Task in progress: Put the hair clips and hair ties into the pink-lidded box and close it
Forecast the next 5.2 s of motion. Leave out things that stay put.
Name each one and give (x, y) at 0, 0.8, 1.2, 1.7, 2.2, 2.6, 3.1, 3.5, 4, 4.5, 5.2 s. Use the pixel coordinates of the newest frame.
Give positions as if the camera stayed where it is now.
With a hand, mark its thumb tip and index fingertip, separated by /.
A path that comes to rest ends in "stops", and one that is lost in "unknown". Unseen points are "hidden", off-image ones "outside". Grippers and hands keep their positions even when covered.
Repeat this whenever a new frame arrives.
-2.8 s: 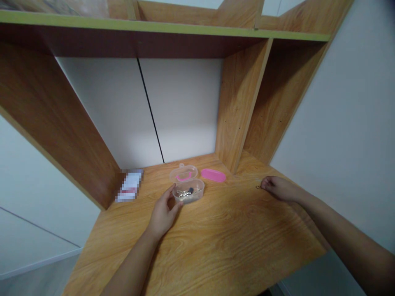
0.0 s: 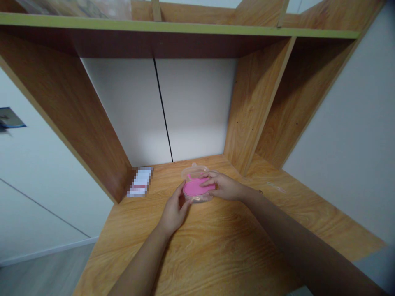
left hand: (190, 200)/(186, 182) (192, 200)/(194, 188) (192, 200)/(193, 188) (192, 200)/(193, 187) (191, 199)/(191, 187) stops
right hand: (206, 194)/(199, 189) (211, 199)/(200, 188) (257, 193)/(258, 179) (246, 199)/(247, 186) (213, 194)/(210, 182) (224, 174)/(223, 173) (239, 164)/(225, 165) (227, 184)/(226, 184) (225, 184)/(224, 186) (217, 186)/(217, 185) (215, 179)/(214, 181)

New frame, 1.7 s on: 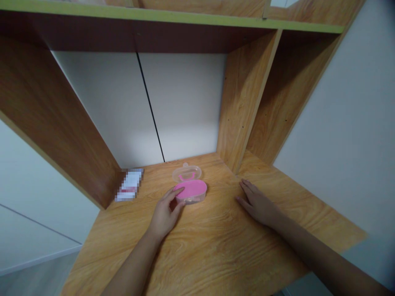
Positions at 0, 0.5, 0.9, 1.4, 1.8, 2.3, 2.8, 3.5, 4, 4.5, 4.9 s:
small pale hair tie: hidden hidden hidden hidden hidden hidden (209, 186) (204, 181) (199, 185) (194, 185) (194, 185)
right hand: (238, 197)/(240, 183) (205, 194)/(202, 181) (216, 173)/(215, 172) (230, 163)/(217, 164) (219, 183)/(219, 183) (217, 183)/(217, 185) (209, 185)/(209, 185) (206, 178)/(205, 181) (199, 183)/(199, 187) (211, 185)/(211, 186) (212, 190)/(213, 190)

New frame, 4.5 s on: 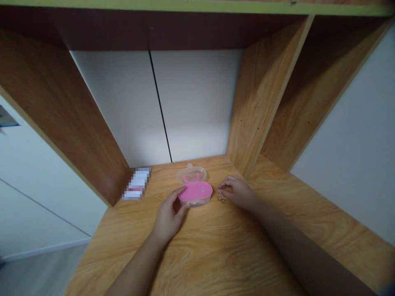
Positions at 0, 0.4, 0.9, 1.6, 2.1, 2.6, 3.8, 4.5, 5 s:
small pale hair tie: hidden hidden hidden hidden (225, 197) (226, 193) (196, 187) stops
right hand: (220, 190)/(220, 191) (221, 195)/(222, 195) (222, 190)/(221, 192) (228, 196)/(229, 197) (228, 199)/(228, 198) (227, 194)/(228, 194) (223, 187)/(222, 188) (224, 194)/(224, 195) (224, 196)/(223, 196)

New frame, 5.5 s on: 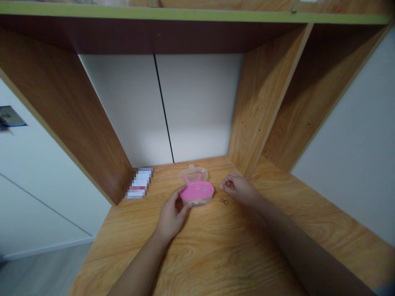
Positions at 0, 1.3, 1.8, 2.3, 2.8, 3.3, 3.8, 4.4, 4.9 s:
small black hair ties: (224, 201) (224, 201) (223, 200) (222, 199) (221, 199) (199, 187) (187, 192) stops
small pale hair tie: (222, 187) (199, 192) stops
left hand: (190, 203)/(186, 186) (189, 204)/(185, 186) (190, 203)/(186, 186) (190, 203)/(186, 186) (190, 203)/(186, 186) (190, 203)/(182, 184) (190, 204)/(182, 183) (190, 203)/(178, 181) (191, 203)/(178, 181)
right hand: (223, 186)/(224, 188) (226, 197)/(227, 197) (230, 203)/(229, 202) (224, 198)/(224, 199) (224, 197)/(225, 199) (201, 185)/(203, 187) (190, 187)/(193, 190) (208, 178)/(208, 167) (215, 187)/(213, 171)

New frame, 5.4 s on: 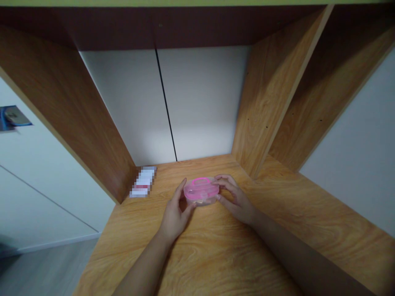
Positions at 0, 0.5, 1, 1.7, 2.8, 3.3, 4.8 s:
left hand: (195, 203)/(185, 180) (195, 203)/(191, 185) (195, 203)/(192, 186) (198, 205)/(193, 186) (201, 203)/(194, 188) (202, 203)/(195, 188) (196, 204)/(187, 183)
right hand: (217, 195)/(212, 185) (213, 200)/(209, 189) (212, 199)/(203, 188) (211, 198)/(203, 189) (207, 203)/(204, 190) (207, 202)/(204, 192) (210, 202)/(205, 185)

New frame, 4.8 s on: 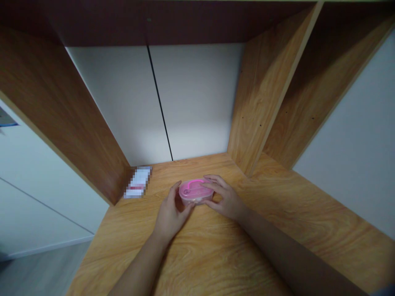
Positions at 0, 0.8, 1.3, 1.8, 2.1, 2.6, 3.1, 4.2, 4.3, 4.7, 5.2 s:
clear plastic box with hinged lid and pink handle: (196, 192) (201, 188) (264, 185) (283, 184) stops
pink oval insert tray: (196, 189) (196, 189) (266, 183) (284, 180) stops
left hand: (191, 203)/(181, 182) (193, 210)/(182, 191) stops
right hand: (205, 201)/(200, 184) (209, 197)/(209, 175) (267, 193)/(273, 178) (282, 190)/(296, 173) (236, 195)/(231, 181) (205, 203)/(201, 185) (208, 207)/(204, 189) stops

